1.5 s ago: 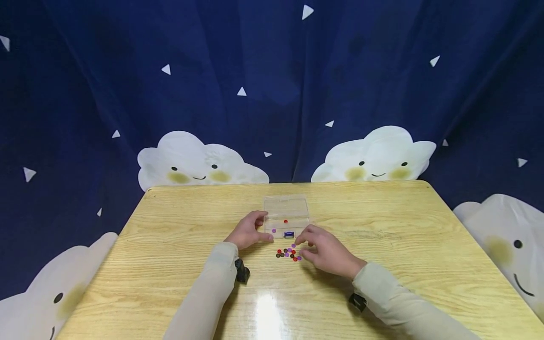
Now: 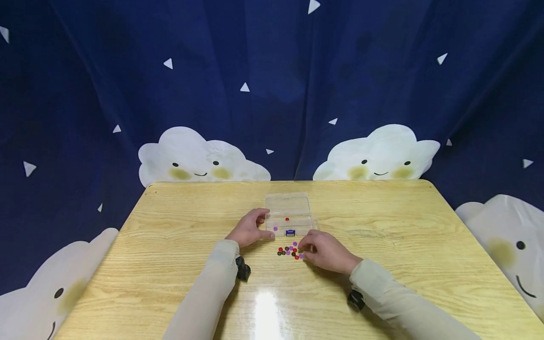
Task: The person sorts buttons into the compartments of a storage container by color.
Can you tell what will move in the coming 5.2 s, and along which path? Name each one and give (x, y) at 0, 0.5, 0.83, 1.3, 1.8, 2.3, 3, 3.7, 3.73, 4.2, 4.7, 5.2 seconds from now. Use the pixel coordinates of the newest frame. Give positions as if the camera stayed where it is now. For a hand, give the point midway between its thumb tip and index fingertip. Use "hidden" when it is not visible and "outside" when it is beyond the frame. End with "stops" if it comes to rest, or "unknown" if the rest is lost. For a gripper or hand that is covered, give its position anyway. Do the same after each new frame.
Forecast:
small purple button: (301, 256) (301, 256) (301, 255) (300, 255) (301, 256) (301, 256) (301, 257) (302, 254) (302, 253) (303, 247) (304, 238) (305, 231)
right hand: (303, 253) (303, 255) (303, 255) (305, 255) (305, 256) (304, 256) (305, 257) (306, 252) (306, 251) (307, 245) (307, 238) (308, 231)

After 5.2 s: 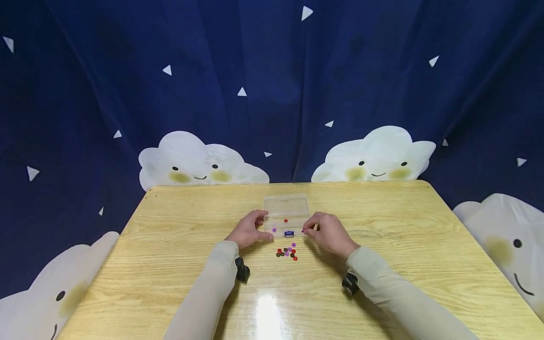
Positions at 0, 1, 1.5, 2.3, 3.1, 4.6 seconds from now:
small purple button: (303, 231) (302, 222) (299, 221) (288, 221) (278, 227) (279, 229)
right hand: (306, 232) (305, 222) (301, 221) (292, 222) (281, 226) (282, 228)

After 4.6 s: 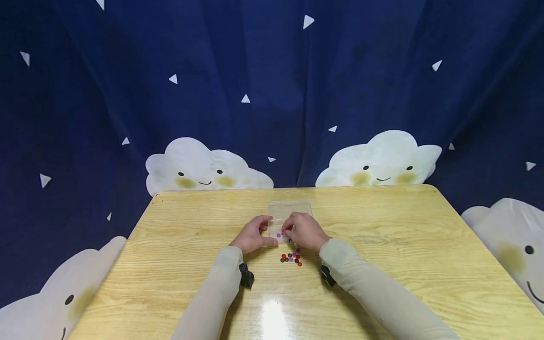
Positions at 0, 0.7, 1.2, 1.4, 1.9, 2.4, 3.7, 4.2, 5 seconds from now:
right hand: (285, 232) (285, 232) (285, 232) (285, 232) (288, 230) (293, 236) (291, 256) stops

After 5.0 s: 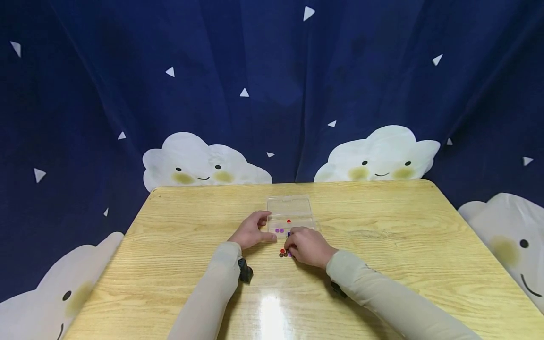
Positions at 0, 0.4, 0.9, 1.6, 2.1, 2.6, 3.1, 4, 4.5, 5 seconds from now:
small dark brown button: (289, 250) (289, 250) hidden hidden hidden hidden (291, 241) (305, 224) stops
right hand: (289, 250) (289, 251) (291, 250) (292, 250) (293, 251) (293, 251) (294, 241) (308, 224) stops

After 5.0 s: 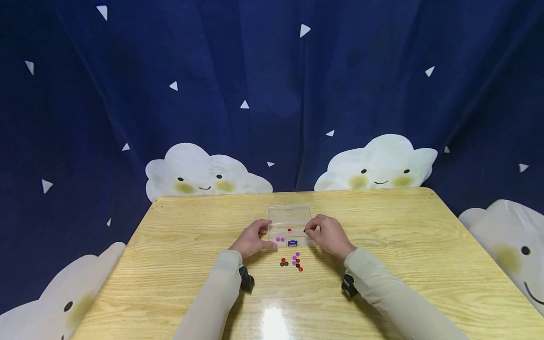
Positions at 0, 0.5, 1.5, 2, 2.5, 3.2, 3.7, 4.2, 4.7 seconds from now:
small dark brown button: (305, 230) (304, 230) (305, 229) (308, 230) (308, 229) (316, 224) (312, 224) (308, 229) (307, 234)
right hand: (308, 232) (308, 231) (308, 229) (311, 230) (311, 229) (318, 224) (316, 225) (310, 229) (310, 235)

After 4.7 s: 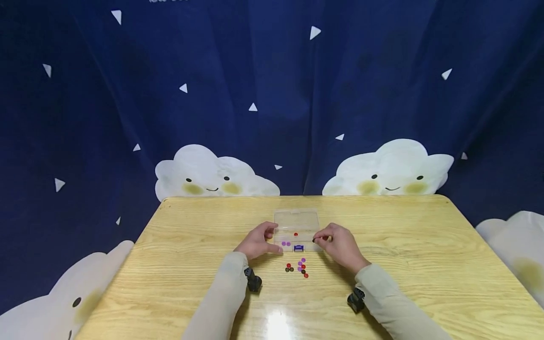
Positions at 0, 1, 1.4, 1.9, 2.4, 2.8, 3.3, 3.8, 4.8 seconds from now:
right hand: (317, 240) (313, 239) (313, 237) (303, 246) (295, 265) stops

